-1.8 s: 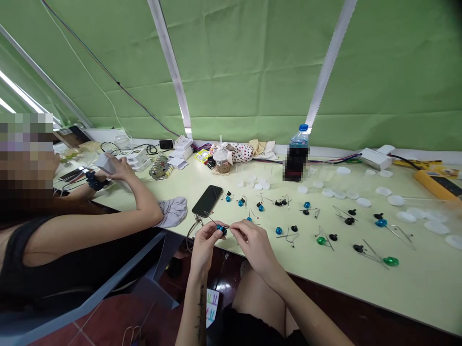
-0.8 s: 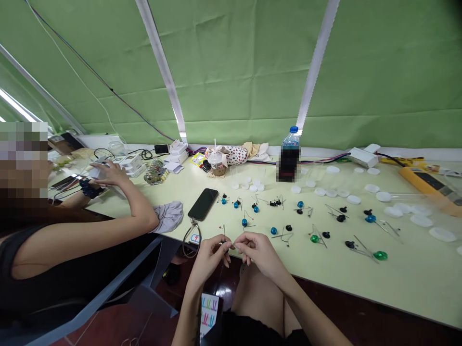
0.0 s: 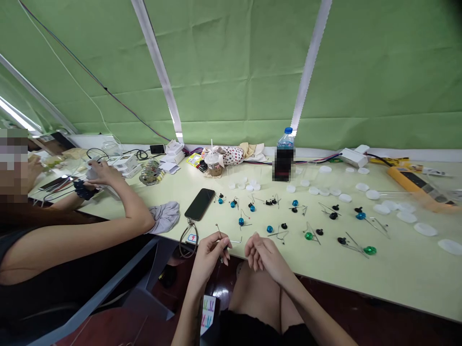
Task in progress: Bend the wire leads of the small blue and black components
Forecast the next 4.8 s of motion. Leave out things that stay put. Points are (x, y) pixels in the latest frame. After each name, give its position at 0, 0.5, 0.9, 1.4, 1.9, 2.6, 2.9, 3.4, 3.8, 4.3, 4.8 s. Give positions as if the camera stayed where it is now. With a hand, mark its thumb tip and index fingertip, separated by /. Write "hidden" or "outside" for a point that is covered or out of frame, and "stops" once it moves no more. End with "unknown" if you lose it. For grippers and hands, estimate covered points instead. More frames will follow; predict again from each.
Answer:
left hand: (230, 239)/(232, 247) (230, 241)/(232, 247) (234, 244)/(235, 253) (235, 249)/(240, 256) (228, 242)/(232, 248) (230, 243)/(232, 246) (229, 243)/(231, 247) (227, 242)/(230, 247) (227, 242)/(230, 247) (229, 245)/(233, 248) (231, 246)/(234, 248)
right hand: (250, 234)/(244, 255) (254, 237)/(245, 262) (248, 250)/(237, 243) (244, 247)/(248, 263) (246, 246)/(239, 240) (244, 240)/(241, 266) (248, 248)/(239, 239) (243, 254)/(233, 242) (241, 250)/(232, 252) (242, 239)/(249, 264) (239, 249)/(245, 258)

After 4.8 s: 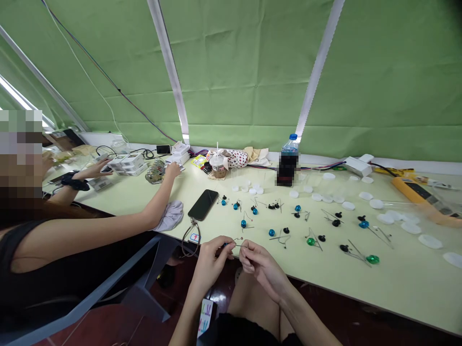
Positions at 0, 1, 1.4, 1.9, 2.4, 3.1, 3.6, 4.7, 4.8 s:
blue and black component with wire leads: (230, 246) (230, 247) (226, 244) (227, 246) (210, 226) (206, 223) (205, 218) (202, 223) (202, 222)
left hand: (234, 244)/(238, 246) (234, 244)/(236, 249) (230, 243)/(231, 246) (230, 243)/(232, 246) (212, 221)/(214, 224) (207, 216)/(209, 222) (206, 215)/(208, 224) (200, 216)/(204, 220) (202, 216)/(206, 218)
right hand: (243, 247)/(248, 257) (247, 246)/(242, 250) (250, 241)/(239, 255) (244, 250)/(234, 241) (231, 235)/(227, 239) (215, 221)/(210, 216) (210, 221)/(206, 222) (223, 222)/(223, 224) (222, 222)/(223, 223)

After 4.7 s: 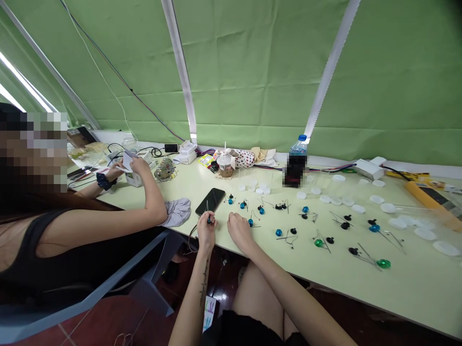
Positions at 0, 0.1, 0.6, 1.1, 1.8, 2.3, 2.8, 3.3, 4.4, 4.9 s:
blue and black component with wire leads: (211, 219) (211, 218) (214, 215) (212, 215) (208, 218) (204, 217) (215, 217) (217, 219) (222, 215) (222, 215)
left hand: (209, 213)/(213, 216) (211, 213)/(214, 214) (216, 213)/(219, 211) (217, 211)/(217, 213) (212, 215)/(213, 216) (208, 215)/(211, 213) (218, 216)/(220, 214) (222, 216)/(224, 216) (248, 219)/(251, 215) (250, 219)/(249, 215)
right hand: (230, 220)/(230, 222) (230, 219)/(230, 221) (232, 223)/(230, 226) (231, 223)/(226, 226) (224, 205)/(221, 208) (228, 216)/(223, 213) (221, 223)/(220, 221) (227, 229)/(222, 225) (256, 234)/(254, 229) (251, 238)/(254, 233)

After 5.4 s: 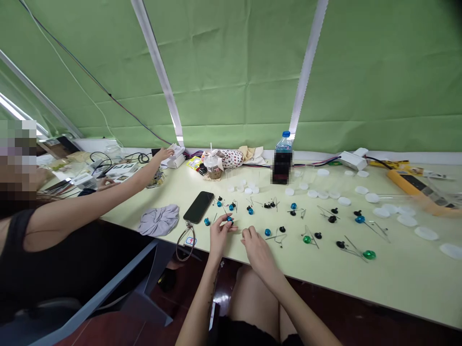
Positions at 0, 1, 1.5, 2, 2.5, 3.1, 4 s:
blue and black component with wire leads: (230, 220) (231, 222) (234, 224) (235, 226) (235, 228) stops
left hand: (232, 221)/(232, 214) (235, 225)/(234, 221) (236, 225)/(236, 222) (239, 228)/(238, 225) (241, 230)/(242, 233) stops
right hand: (245, 239)/(244, 238) (258, 239)/(249, 240) (244, 224)/(240, 228) (245, 224)/(241, 229) (244, 229)/(243, 233) (247, 227)/(251, 241) (246, 231)/(245, 241)

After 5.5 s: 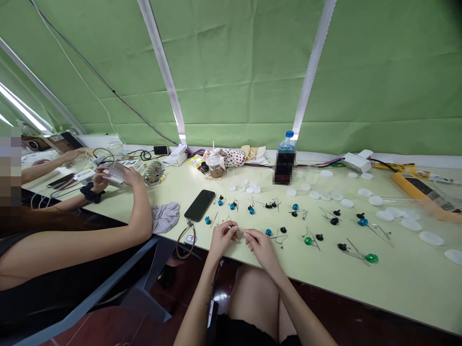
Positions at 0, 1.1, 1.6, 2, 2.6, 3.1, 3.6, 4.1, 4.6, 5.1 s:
right hand: (246, 232)/(243, 240) (250, 227)/(248, 245) (247, 232)/(243, 233) (247, 229)/(248, 242) (250, 228)/(248, 241) (252, 228)/(247, 242) (249, 231)/(244, 231) (247, 230)/(244, 238) (249, 230)/(246, 235) (248, 232)/(249, 231)

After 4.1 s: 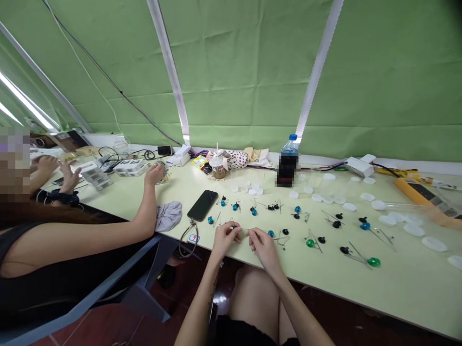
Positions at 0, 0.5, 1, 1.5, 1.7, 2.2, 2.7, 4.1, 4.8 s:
left hand: (241, 228)/(241, 230) (241, 228)/(242, 231) (243, 230)/(243, 232) (241, 229)/(241, 231) (240, 228)/(240, 230) (236, 224)/(236, 227) (235, 221)/(238, 226) (235, 221)/(238, 218) (233, 224)/(236, 217)
right hand: (250, 230)/(247, 238) (252, 229)/(248, 235) (251, 232)/(251, 231) (252, 229)/(248, 237) (250, 232)/(247, 238) (254, 235)/(248, 238) (240, 227)/(236, 225) (246, 214)/(243, 217) (241, 223)/(240, 229)

